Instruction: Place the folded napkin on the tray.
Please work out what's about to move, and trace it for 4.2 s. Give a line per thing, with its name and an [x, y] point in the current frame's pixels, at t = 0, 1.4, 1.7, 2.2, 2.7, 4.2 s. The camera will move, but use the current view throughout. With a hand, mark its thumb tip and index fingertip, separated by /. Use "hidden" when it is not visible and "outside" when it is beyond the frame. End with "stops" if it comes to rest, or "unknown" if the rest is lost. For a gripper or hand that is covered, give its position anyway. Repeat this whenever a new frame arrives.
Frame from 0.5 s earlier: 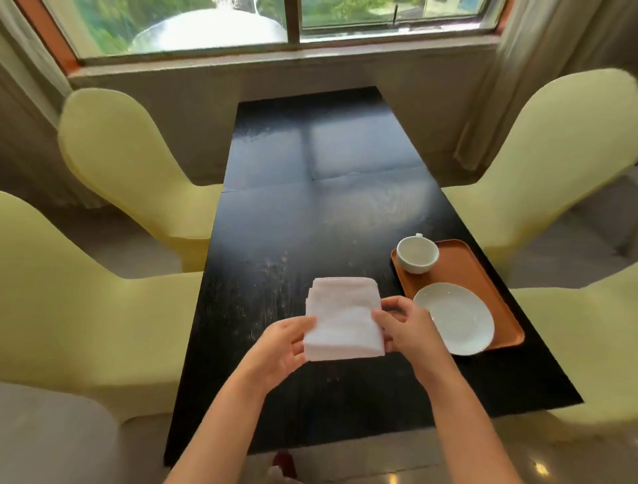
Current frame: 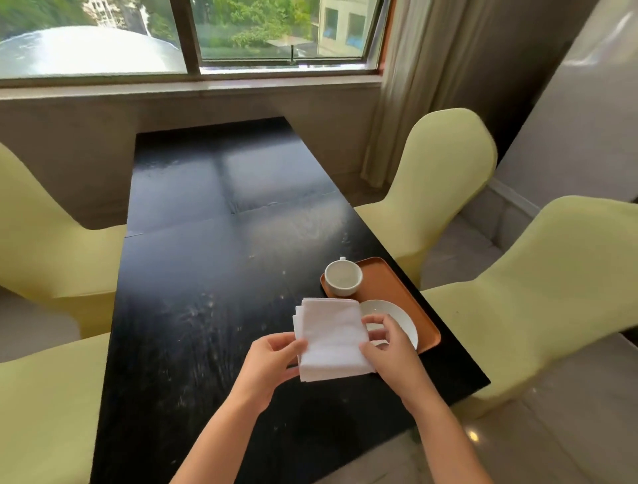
folded white napkin: [332, 338] [381, 275] stops
left hand: [305, 338]/[311, 335] [379, 286]/[377, 275] [389, 295]/[377, 279] [393, 288]/[383, 282] [327, 279]/[322, 270] [355, 329]/[348, 328]
right hand: [356, 336]/[361, 315] [397, 282]/[390, 270] [393, 288]/[387, 275] [385, 292]/[378, 277] [369, 290]/[358, 272] [398, 317]/[397, 313]

